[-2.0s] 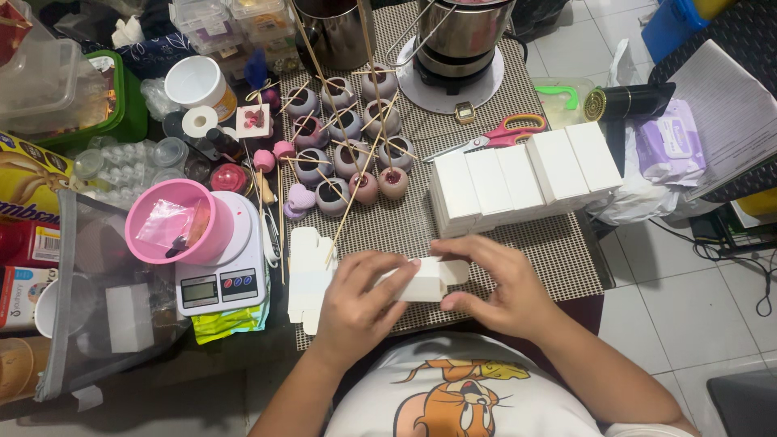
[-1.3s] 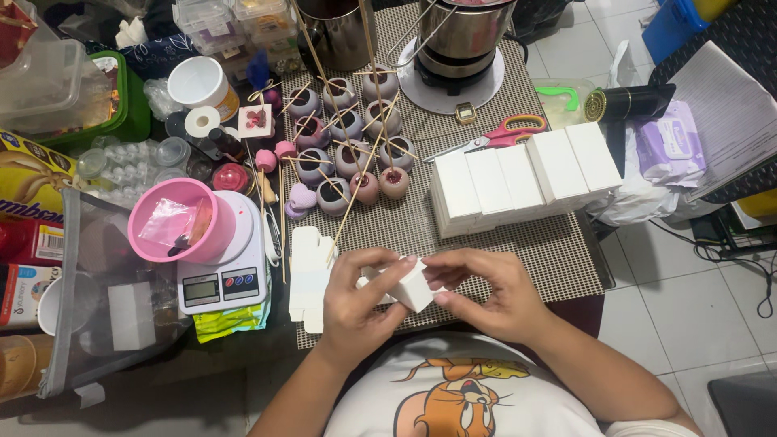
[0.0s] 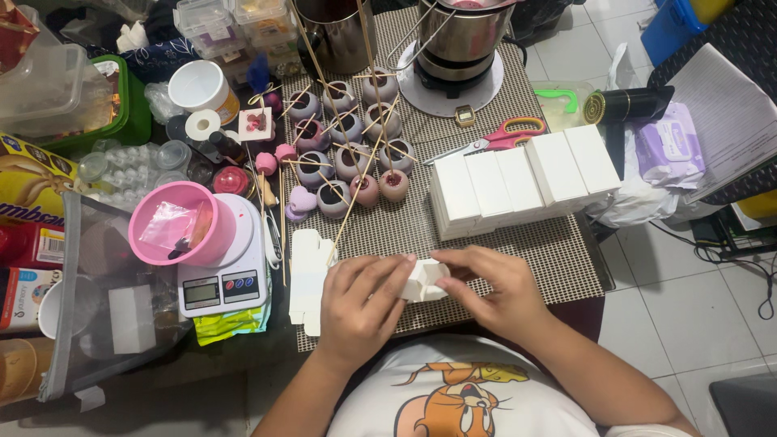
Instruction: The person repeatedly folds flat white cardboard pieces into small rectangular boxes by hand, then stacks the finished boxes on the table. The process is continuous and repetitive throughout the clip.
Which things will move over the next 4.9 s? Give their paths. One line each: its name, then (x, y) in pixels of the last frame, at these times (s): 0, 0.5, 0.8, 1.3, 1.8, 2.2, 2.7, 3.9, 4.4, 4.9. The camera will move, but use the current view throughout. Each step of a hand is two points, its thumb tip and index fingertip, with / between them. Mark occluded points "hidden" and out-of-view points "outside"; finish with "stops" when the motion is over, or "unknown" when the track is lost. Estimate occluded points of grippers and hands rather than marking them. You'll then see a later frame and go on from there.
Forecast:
small white cardboard box: (419, 282) (417, 283) (419, 288) (425, 284) (422, 287) (390, 267) (404, 320) (417, 283) (426, 291) (426, 280)
left hand: (403, 296)/(410, 258) (405, 297)/(409, 262) (409, 306)/(411, 274) (409, 304)/(411, 269) (427, 322)/(411, 262) (396, 286)/(384, 247) (416, 328)/(396, 308) (404, 307)/(406, 254) (404, 307)/(415, 269) (428, 301)/(412, 271)
right hand: (441, 285)/(437, 255) (442, 286)/(440, 259) (448, 291)/(432, 273) (444, 306)/(450, 284) (462, 286)/(459, 285) (439, 284)/(453, 251) (442, 283)/(429, 274) (446, 305)/(454, 290) (451, 289)/(443, 276) (430, 302)/(434, 265)

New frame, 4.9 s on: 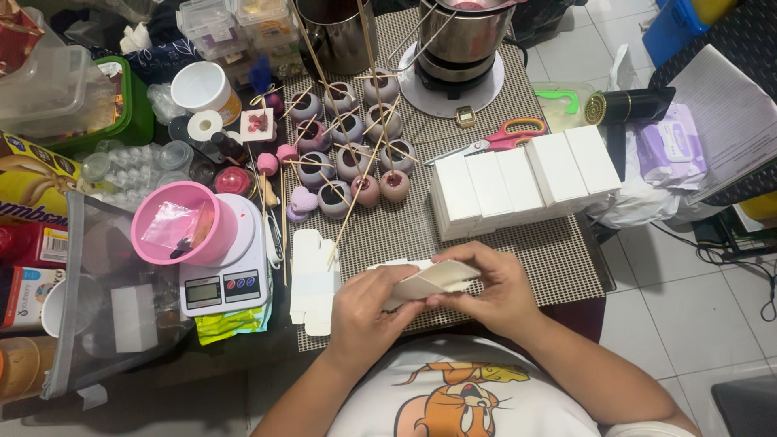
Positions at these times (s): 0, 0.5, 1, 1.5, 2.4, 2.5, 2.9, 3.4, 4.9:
left hand: (429, 302)/(413, 272) (428, 304)/(415, 298) (414, 293)/(410, 294) (397, 284)/(396, 292) (390, 268)/(393, 267) (392, 270)/(394, 268) (380, 264)/(365, 231) (410, 308)/(406, 274) (386, 285)/(385, 253)
right hand: (431, 303)/(435, 266) (439, 291)/(445, 287) (452, 273)/(454, 273) (460, 263)/(467, 272) (462, 262)/(462, 255) (463, 265)/(460, 253) (473, 280)/(479, 270) (453, 289)/(456, 252) (477, 305)/(449, 253)

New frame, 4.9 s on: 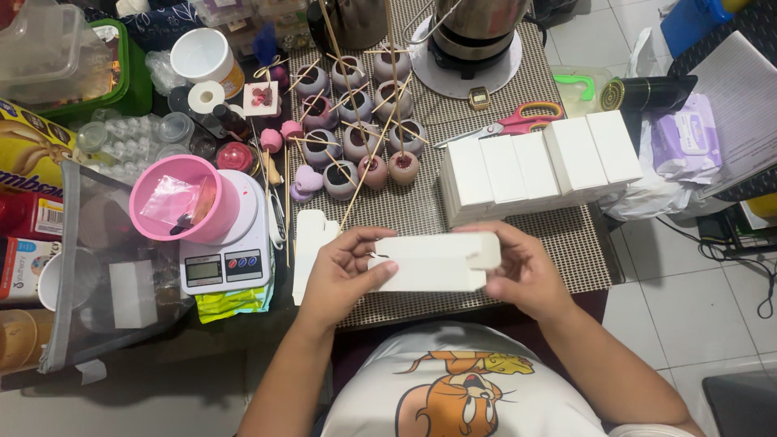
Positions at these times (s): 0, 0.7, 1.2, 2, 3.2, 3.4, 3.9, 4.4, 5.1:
small white cardboard box: (431, 262) (447, 295) (432, 264) (466, 268) (423, 260) stops
left hand: (391, 268)/(391, 235) (389, 264)/(402, 242) (400, 273)/(406, 255) (392, 288)/(392, 259) (391, 299)/(384, 230) (380, 297)/(374, 230) (395, 305)/(386, 228) (403, 306)/(386, 242) (401, 301)/(387, 244)
right hand: (486, 292)/(458, 238) (458, 290)/(459, 284) (461, 263)/(460, 230) (494, 270)/(493, 250) (444, 295)/(449, 233) (452, 291)/(452, 234) (446, 299)/(439, 236) (444, 296)/(437, 235) (447, 291)/(440, 234)

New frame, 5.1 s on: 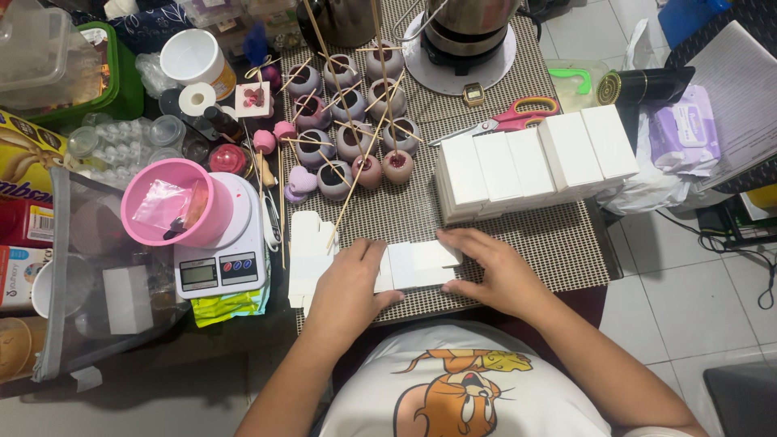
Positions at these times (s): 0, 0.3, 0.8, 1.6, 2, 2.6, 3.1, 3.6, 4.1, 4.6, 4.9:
small white cardboard box: (464, 171) (464, 171) (464, 171) (466, 180) (437, 216) (413, 256) (420, 261) (419, 260) (424, 258) (426, 268) (430, 269)
left hand: (398, 301)/(384, 245) (401, 302)/(382, 243) (400, 278)/(384, 233) (353, 241)/(354, 212) (380, 260)/(375, 222) (404, 275)/(406, 232) (402, 275)/(417, 238) (401, 276)/(417, 239) (399, 275)/(412, 231) (401, 280)/(419, 239) (409, 283)/(427, 240)
right hand: (445, 291)/(437, 234) (446, 294)/(437, 232) (490, 267)/(496, 247) (472, 226)/(449, 140) (446, 254)/(429, 165) (444, 272)/(437, 229) (445, 275)/(440, 236) (449, 270)/(441, 232) (452, 268)/(446, 226) (469, 269)/(454, 235) (458, 279)/(446, 249)

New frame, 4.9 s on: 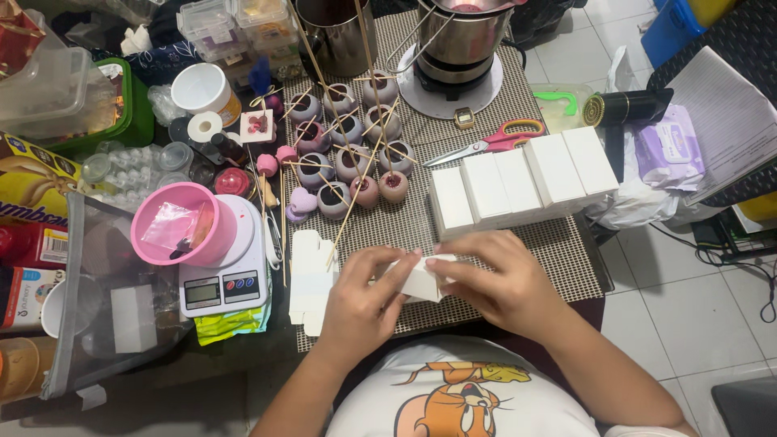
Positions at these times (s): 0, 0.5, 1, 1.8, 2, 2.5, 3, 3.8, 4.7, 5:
small white cardboard box: (420, 279) (427, 293) (415, 273) (414, 283) (416, 284) (420, 283) (422, 281) (419, 287) (418, 282) (384, 289)
left hand: (402, 295)/(417, 252) (406, 309)/(412, 266) (408, 305)/(391, 257) (419, 301)/(417, 263) (419, 301)/(420, 262) (420, 300)/(424, 263) (411, 300)/(415, 259) (414, 304)/(411, 273) (415, 306)/(402, 262) (401, 314)/(363, 267)
right hand: (447, 289)/(434, 259) (472, 273)/(461, 266) (454, 286)/(464, 275) (434, 299)/(428, 263) (432, 300)/(427, 263) (452, 290)/(428, 262) (452, 278)/(439, 251) (441, 291)/(428, 277) (440, 305)/(447, 295) (426, 325)/(433, 250)

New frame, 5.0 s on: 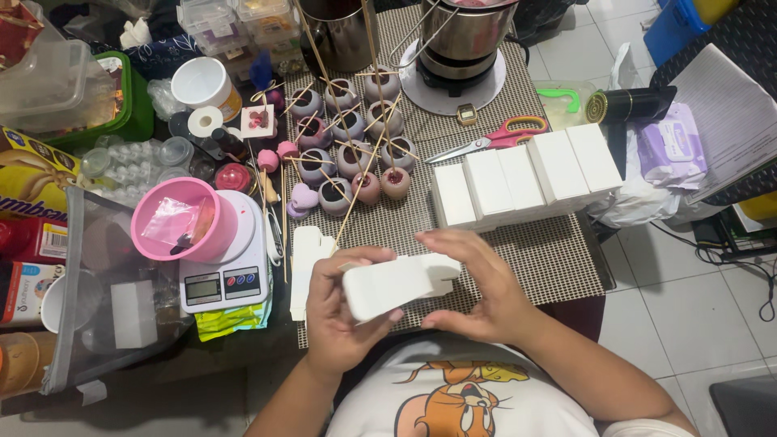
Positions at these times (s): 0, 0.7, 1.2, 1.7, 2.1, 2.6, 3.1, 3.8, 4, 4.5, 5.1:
small white cardboard box: (386, 288) (418, 279) (423, 282) (431, 293) (422, 276) (426, 282) (438, 270) (427, 270) (437, 268) (422, 283) (422, 292)
left hand: (403, 312)/(365, 265) (408, 311)/(382, 248) (416, 305)/(408, 261) (411, 312)/(418, 271) (424, 299)/(405, 258) (427, 295)/(418, 289) (422, 293)/(418, 282) (399, 284)/(392, 267) (411, 294)/(406, 280) (417, 293)/(420, 283) (360, 265)/(402, 252)
right hand: (428, 324)/(436, 249) (440, 299)/(461, 254) (441, 305)/(445, 287) (452, 291)/(453, 279) (432, 315)/(430, 263) (435, 288)/(429, 268) (459, 258)/(454, 242) (455, 270)/(461, 271) (457, 271)/(460, 251) (457, 274)/(429, 261) (449, 286)/(437, 269)

